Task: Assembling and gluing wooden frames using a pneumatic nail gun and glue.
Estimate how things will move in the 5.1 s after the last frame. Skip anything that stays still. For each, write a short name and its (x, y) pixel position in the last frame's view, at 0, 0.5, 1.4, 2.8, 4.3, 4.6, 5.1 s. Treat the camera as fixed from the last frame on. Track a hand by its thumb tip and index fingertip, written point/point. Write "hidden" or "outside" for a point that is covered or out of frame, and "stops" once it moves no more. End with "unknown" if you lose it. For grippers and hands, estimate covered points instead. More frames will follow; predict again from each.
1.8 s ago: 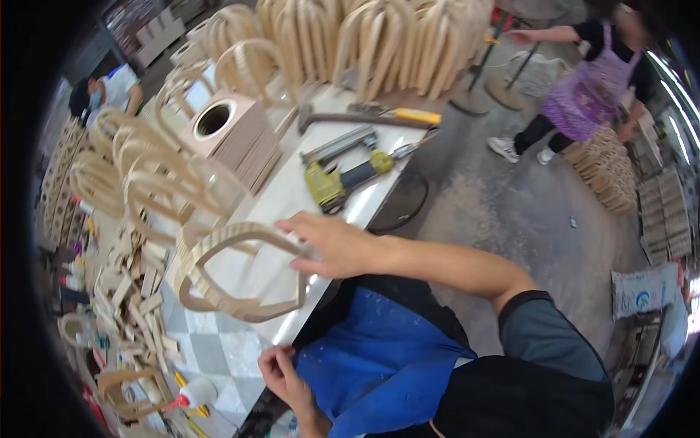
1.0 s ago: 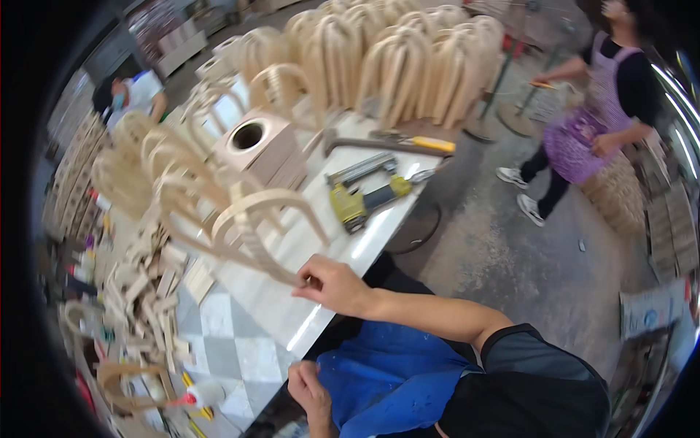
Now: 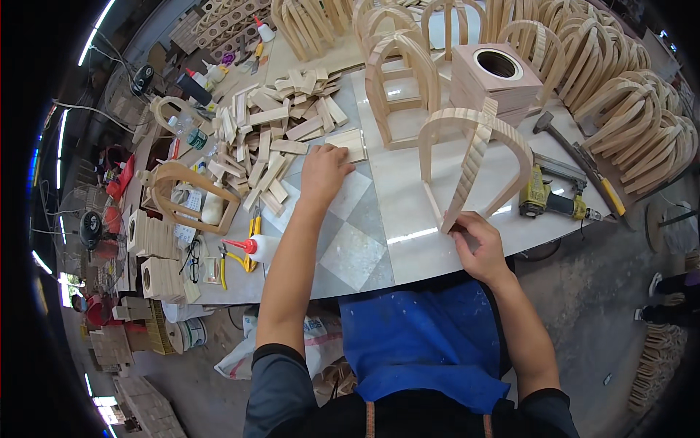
arched wooden frame: (474, 162) (472, 161) (450, 150) (418, 174) stops
short wooden slat: (352, 157) (352, 161) (477, 287) (484, 232) (476, 232) (476, 233) (473, 237)
left hand: (349, 167)/(343, 155) (347, 171)/(347, 161) (449, 293)/(447, 264) (447, 262)/(455, 243) stops
right hand: (457, 237)/(451, 219) (463, 245)/(455, 218) (475, 296)/(475, 283) (474, 248)/(473, 243) (468, 248)/(469, 243) (468, 249)/(467, 244) (493, 243)/(488, 223)

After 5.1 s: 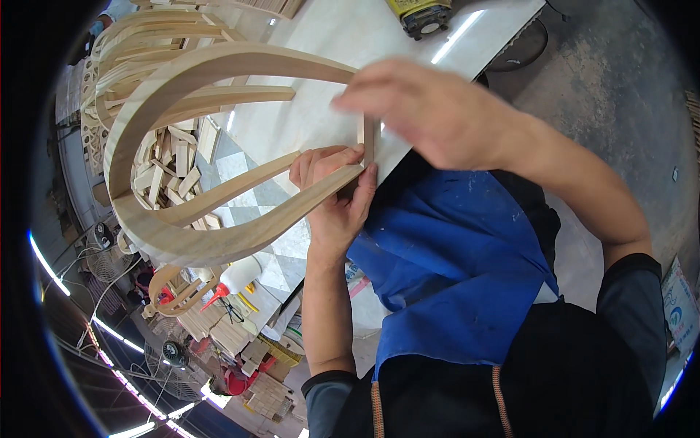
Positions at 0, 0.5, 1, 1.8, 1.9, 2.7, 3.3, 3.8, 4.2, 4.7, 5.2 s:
yellow pneumatic nail gun: (421, 16) (430, 8) (495, 101) (460, 154) (459, 154) (459, 156) (458, 156) (457, 157) (498, 107) (480, 94) (472, 108)
left hand: (374, 165)/(362, 149) (374, 165)/(361, 148) (377, 167)/(364, 150) (375, 167)/(363, 148) (375, 166)/(365, 147) (375, 166)/(365, 148) (374, 168)/(363, 149) (373, 167)/(361, 148) (365, 173)/(358, 142) (332, 127)/(322, 86) (356, 99)/(358, 74)
right hand: (401, 115)/(353, 105) outside (495, 158)/(479, 125) (455, 166)/(439, 176) (457, 163)/(441, 173) (454, 164)/(437, 173) (453, 167)/(440, 183) (452, 165)/(437, 182) (493, 155)/(480, 130) (484, 96)/(470, 77) (472, 105)/(455, 86)

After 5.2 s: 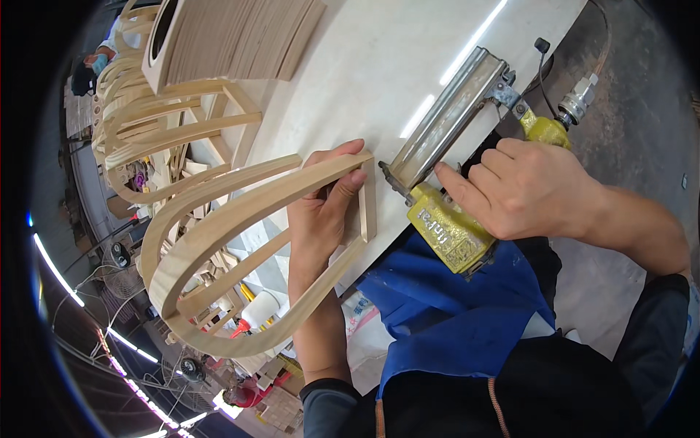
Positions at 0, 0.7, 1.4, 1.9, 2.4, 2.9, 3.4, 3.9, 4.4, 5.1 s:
arched wooden frame: (241, 246) (245, 243) (245, 251) (246, 253) (247, 236) (245, 226) (237, 274) stops
yellow pneumatic nail gun: (470, 181) (466, 181) (468, 183) (470, 180) (437, 45) (427, 53) stops
short wooden slat: (367, 199) (369, 202) (371, 201) (371, 199) (376, 187) (374, 191) (333, 236) stops
short wooden slat: (228, 191) (228, 191) (228, 191) (228, 191) (228, 191) (228, 191) (228, 191) (228, 191) (240, 170) (375, 306)
left hand: (361, 172)/(361, 146) (364, 171)/(366, 149) (362, 171)/(367, 153) (362, 170)/(367, 152) (364, 158)/(368, 141) (348, 184)/(353, 155) (340, 279)/(321, 269) (255, 220)/(238, 213) (240, 178)/(237, 174) (377, 308)/(367, 301)
right hand: (470, 179)/(454, 161) (464, 179)/(451, 162) (472, 176)/(466, 166) (469, 173)/(468, 165) (463, 69)/(439, 38) (477, 191)/(474, 183) (478, 183)/(476, 175) (508, 193)/(506, 189) (502, 184)/(500, 180) (412, 312)/(395, 289)

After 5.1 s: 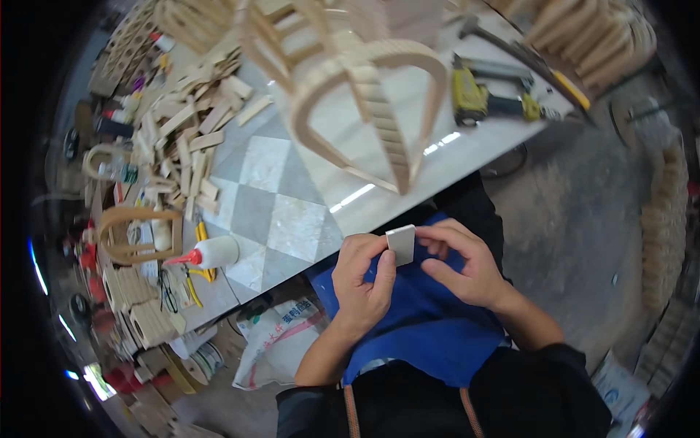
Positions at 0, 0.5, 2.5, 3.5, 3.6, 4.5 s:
short wooden slat: (400, 245) (443, 240) (452, 235) (453, 235) (453, 235) hidden
left hand: (391, 257)/(390, 241) (390, 251)/(391, 246) (384, 248)/(391, 202) (357, 233)/(393, 216) (352, 236)/(379, 235) (353, 243)/(363, 273)
right hand: (425, 264)/(418, 237) (448, 253)/(442, 233) (457, 239)/(450, 228) unknown

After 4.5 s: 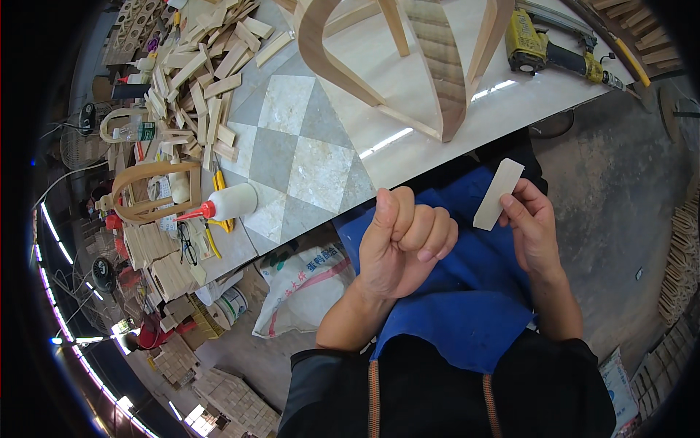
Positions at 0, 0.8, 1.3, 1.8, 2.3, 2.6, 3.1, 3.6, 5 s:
arched wooden frame: (410, 55) (410, 55) (410, 55) (366, 47) (331, 45) (330, 51) (321, 60) (308, 74) (311, 77)
short wooden slat: (411, 123) (411, 123) (411, 123) (452, 116) (413, 121) (422, 124) hidden hidden hidden
short wooden slat: hidden (497, 195) (494, 193) (503, 196) (509, 175) (512, 171) (481, 106) (455, 105) (438, 108)
left hand: (380, 196)/(390, 234) (349, 185)/(444, 154) (393, 232)/(428, 219) (423, 155)/(424, 129) (422, 184)/(399, 159) (440, 143)/(423, 92) (435, 157)/(431, 115) (431, 157)/(430, 124) (438, 154)/(440, 130)

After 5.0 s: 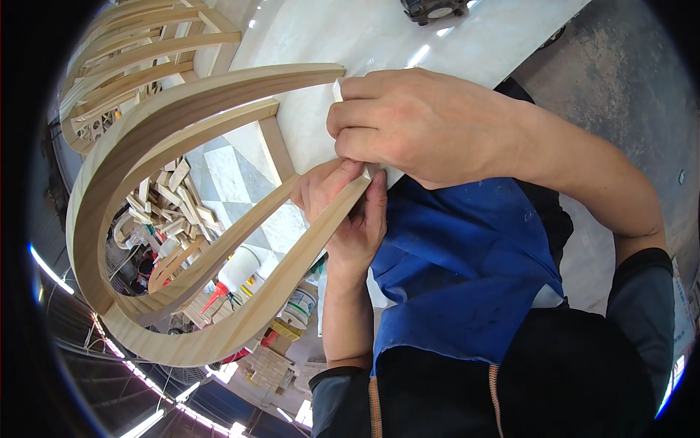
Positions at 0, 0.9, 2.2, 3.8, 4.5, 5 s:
arched wooden frame: (197, 208) (196, 180) (203, 189) hidden (215, 191) (214, 221)
yellow pneumatic nail gun: (434, 11) outside (482, 161) (475, 156) (503, 121) (489, 96)
short wooden slat: (350, 126) (357, 118) (357, 119) hidden (367, 143) (368, 147)
right hand: (383, 143)/(372, 144) outside (473, 174)/(454, 182) (470, 168)/(458, 185) (515, 114)/(495, 85) (495, 91)/(492, 74)

